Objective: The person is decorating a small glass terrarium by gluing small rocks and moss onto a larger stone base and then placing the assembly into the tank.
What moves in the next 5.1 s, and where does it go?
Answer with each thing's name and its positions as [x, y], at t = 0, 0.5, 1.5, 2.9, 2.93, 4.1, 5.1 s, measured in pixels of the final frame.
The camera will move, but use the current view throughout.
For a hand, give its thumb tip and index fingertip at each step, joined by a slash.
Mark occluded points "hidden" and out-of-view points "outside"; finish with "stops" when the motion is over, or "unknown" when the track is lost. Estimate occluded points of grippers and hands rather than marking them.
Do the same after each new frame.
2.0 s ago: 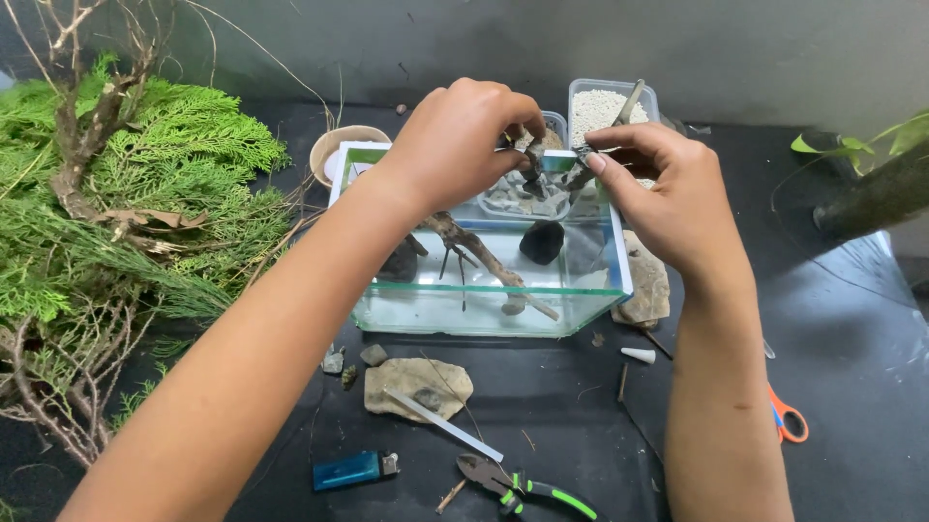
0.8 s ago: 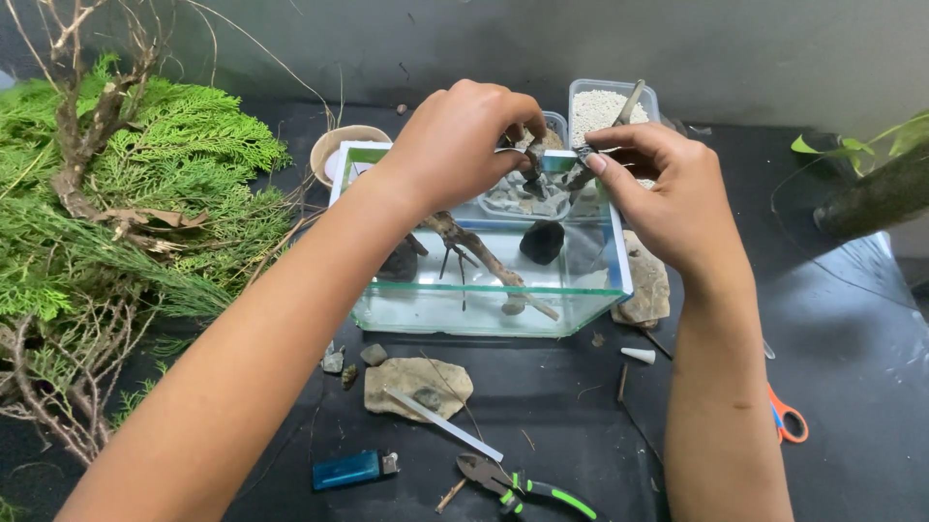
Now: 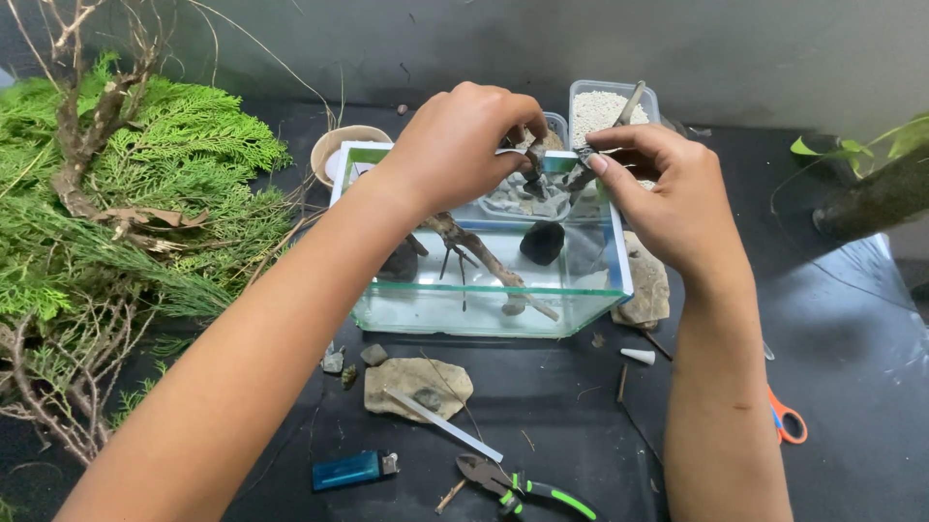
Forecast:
cluster of light grey stones: [533, 165] [532, 166] [534, 166] [317, 410] [315, 411] [260, 402] [286, 422]
cluster of dark grey stones: [582, 167] [582, 167] [583, 162] [413, 412] [420, 410] [454, 409] [436, 406]
left hand: [521, 161]/[535, 140] [516, 170]/[542, 133] [531, 165]/[545, 142] [298, 424]/[297, 379] [299, 422]/[298, 377] [256, 417]/[235, 372] [288, 440]/[262, 416]
right hand: [596, 162]/[587, 145] [597, 162]/[587, 144] [588, 157]/[583, 128] [449, 397]/[430, 380] [453, 397]/[436, 380] [475, 397]/[467, 376] [340, 381]/[348, 374]

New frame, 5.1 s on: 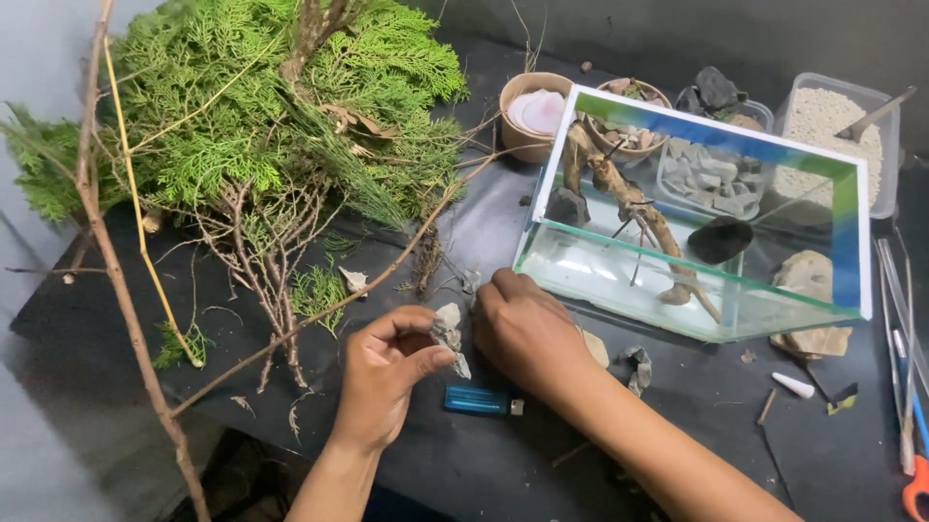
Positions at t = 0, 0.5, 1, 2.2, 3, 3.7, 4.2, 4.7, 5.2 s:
cluster of light grey stones: [450, 338] [459, 327] [495, 323] [516, 331] [517, 330] [517, 337] [520, 336] [516, 345] [511, 357]
small pale grey stone: hidden hidden hidden [495, 354] [499, 348] [501, 353] [498, 350] [491, 362] [474, 361]
left hand: [450, 354]/[430, 326] [449, 329]/[441, 322] [471, 333]/[472, 332] [488, 351]/[500, 328] [494, 347]/[494, 329] [501, 358]/[498, 331] [497, 352]/[493, 333] [498, 371]/[494, 348] [476, 369]/[475, 347]
right hand: [489, 316]/[498, 312] [519, 351]/[518, 335] [489, 371]/[492, 342] [525, 355]/[519, 304] [528, 358]/[522, 310] [534, 365]/[527, 322] [522, 380]/[519, 316] [526, 378]/[511, 322] [513, 383]/[500, 331]

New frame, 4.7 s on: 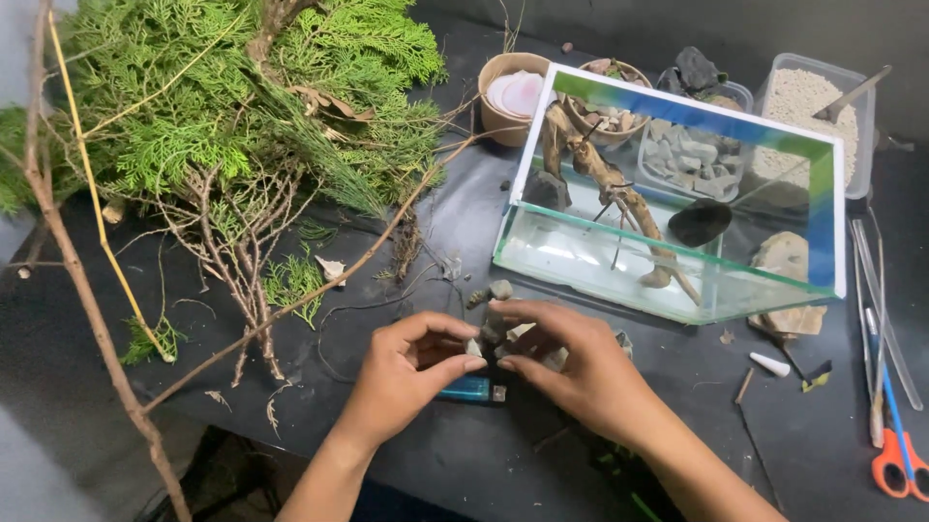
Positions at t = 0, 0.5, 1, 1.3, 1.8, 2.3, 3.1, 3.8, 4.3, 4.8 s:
cluster of light grey stones: [493, 332] [488, 344] [452, 343] stops
small pale grey stone: [473, 349] [455, 349] [434, 346] [431, 349] stops
white hot glue stick: hidden hidden hidden hidden [548, 356] [546, 359] [492, 391] [498, 393] [510, 404] [520, 398]
left hand: [478, 358]/[474, 335] [457, 357]/[456, 334] [435, 355]/[435, 333] [433, 356]/[433, 336] [435, 359]/[434, 335] [432, 359]/[431, 337] [427, 360]/[430, 340] [427, 363]/[427, 345] [423, 362]/[429, 340] [423, 359]/[430, 325]
right hand: [507, 365]/[491, 308] [494, 370]/[480, 318] [475, 358]/[446, 319] [482, 363]/[447, 318] [540, 349]/[528, 331] [556, 374]/[552, 348] [490, 411]/[501, 381] [494, 406]/[503, 384] [504, 412]/[503, 390] [511, 404]/[506, 379]

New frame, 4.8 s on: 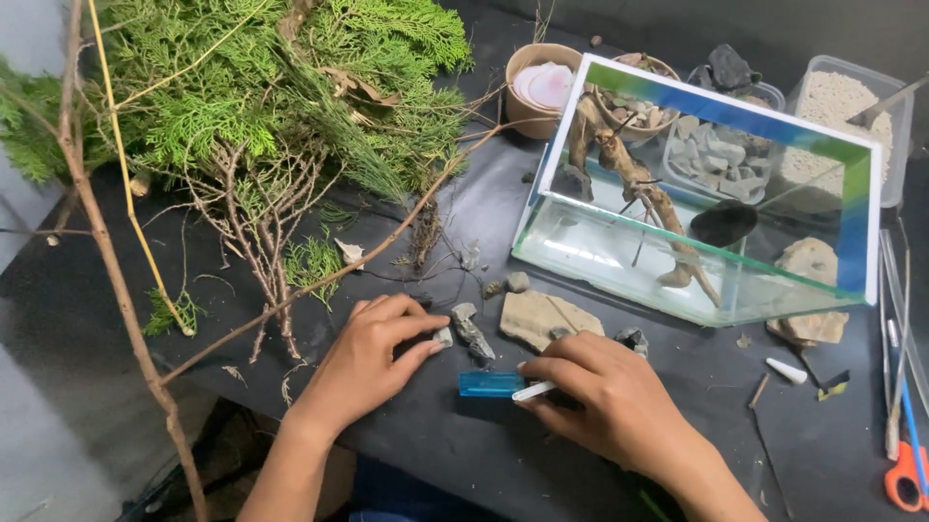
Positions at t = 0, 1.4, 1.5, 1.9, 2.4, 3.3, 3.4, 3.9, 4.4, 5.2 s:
left hand: [439, 347]/[447, 313] [487, 359]/[490, 397] [481, 357]/[492, 397] [495, 360]/[480, 403] [481, 362]/[488, 404] stops
right hand: [525, 396]/[523, 371] [552, 388]/[543, 366] [555, 389]/[544, 366] [551, 396]/[546, 378] [549, 394]/[541, 377] [540, 396]/[536, 381] stops

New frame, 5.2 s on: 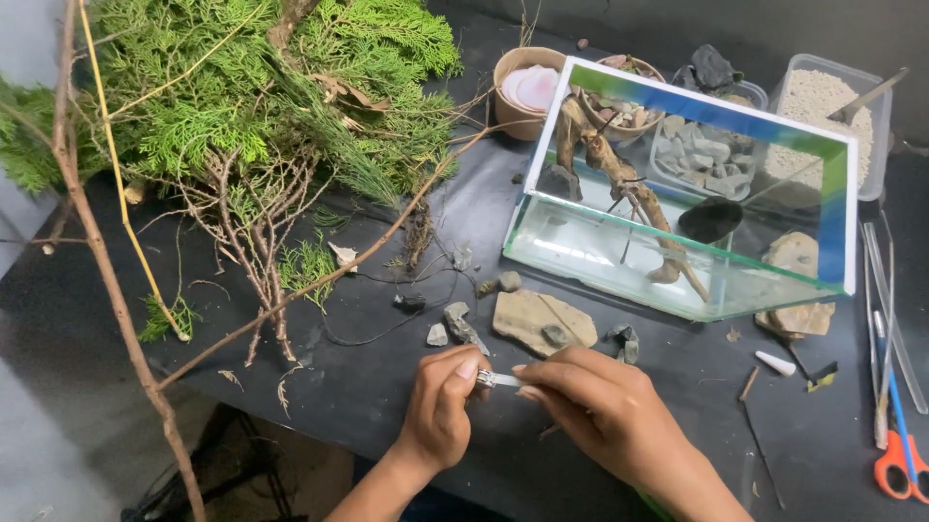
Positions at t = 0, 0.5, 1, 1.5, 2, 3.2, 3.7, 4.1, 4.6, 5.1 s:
cluster of light grey stones: [463, 325] [463, 325] [463, 325] [463, 325] [463, 325] [463, 325] [463, 325] [463, 322] [485, 326] [488, 343]
blue lighter: [482, 378] [482, 378] [482, 377] [483, 378] [483, 377] [463, 381] [458, 393] [448, 376] stops
white hot glue stick: [515, 381] [514, 381] [514, 382] [514, 379] [514, 379] [521, 375] [490, 345] [510, 325] [569, 344] [542, 347]
left hand: [468, 357]/[478, 400] [468, 358]/[478, 401] [469, 359]/[479, 401] [468, 360]/[480, 401] [467, 360]/[481, 401] [461, 375]/[463, 391] [474, 403]/[461, 385] [434, 358]/[430, 341] [482, 340]/[498, 316] [491, 363]/[478, 342]
right hand: [530, 393]/[520, 374] [526, 398]/[520, 376] [527, 398]/[523, 376] [531, 390]/[527, 377] [533, 387]/[526, 380] [538, 384]/[525, 368] [484, 369]/[489, 336] [486, 346]/[492, 342] [514, 354]/[516, 350] [549, 352]/[541, 328]

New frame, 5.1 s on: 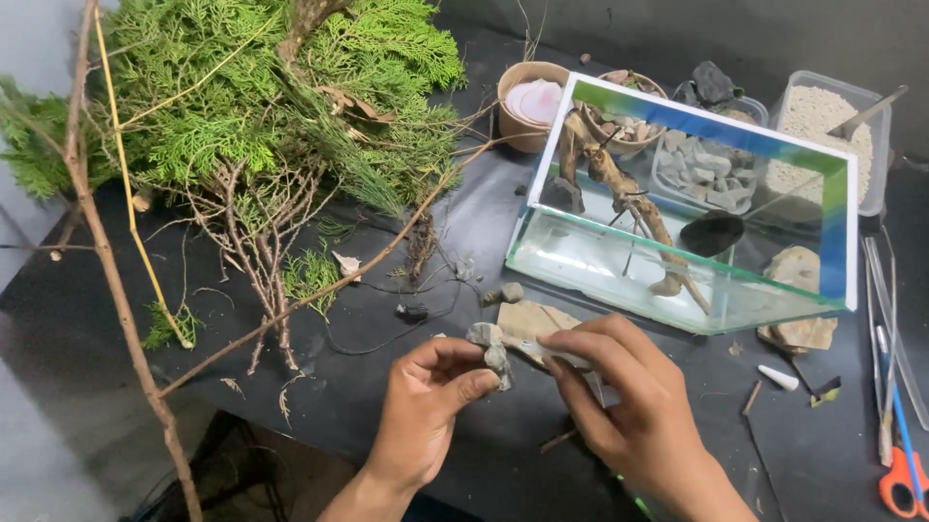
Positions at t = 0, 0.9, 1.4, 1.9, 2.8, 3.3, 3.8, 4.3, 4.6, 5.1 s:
cluster of light grey stones: [492, 354] [489, 355] [486, 359] [481, 360] [484, 372] [512, 346] [544, 337] [537, 340] stops
small pale grey stone: hidden hidden hidden hidden hidden hidden hidden [470, 354] [504, 347] [511, 344]
white hot glue stick: [546, 358] [569, 371] [560, 378] [558, 376] [584, 356] [556, 382] stops
left hand: [494, 374]/[481, 352] [497, 380]/[477, 355] [501, 387]/[476, 334] [474, 363]/[485, 341] [477, 364]/[495, 343] [496, 341]/[514, 307] [469, 316]/[484, 284] [473, 366]/[466, 337] [503, 361]/[505, 335] [508, 358]/[507, 336]
right hand: [553, 363]/[544, 340] [537, 385]/[524, 366] [541, 391]/[522, 370] [532, 402]/[515, 373] [560, 347]/[559, 337] [544, 344]/[529, 339] [556, 350]/[559, 333] [548, 350]/[547, 300] [548, 347]/[545, 305] [544, 351]/[544, 310]

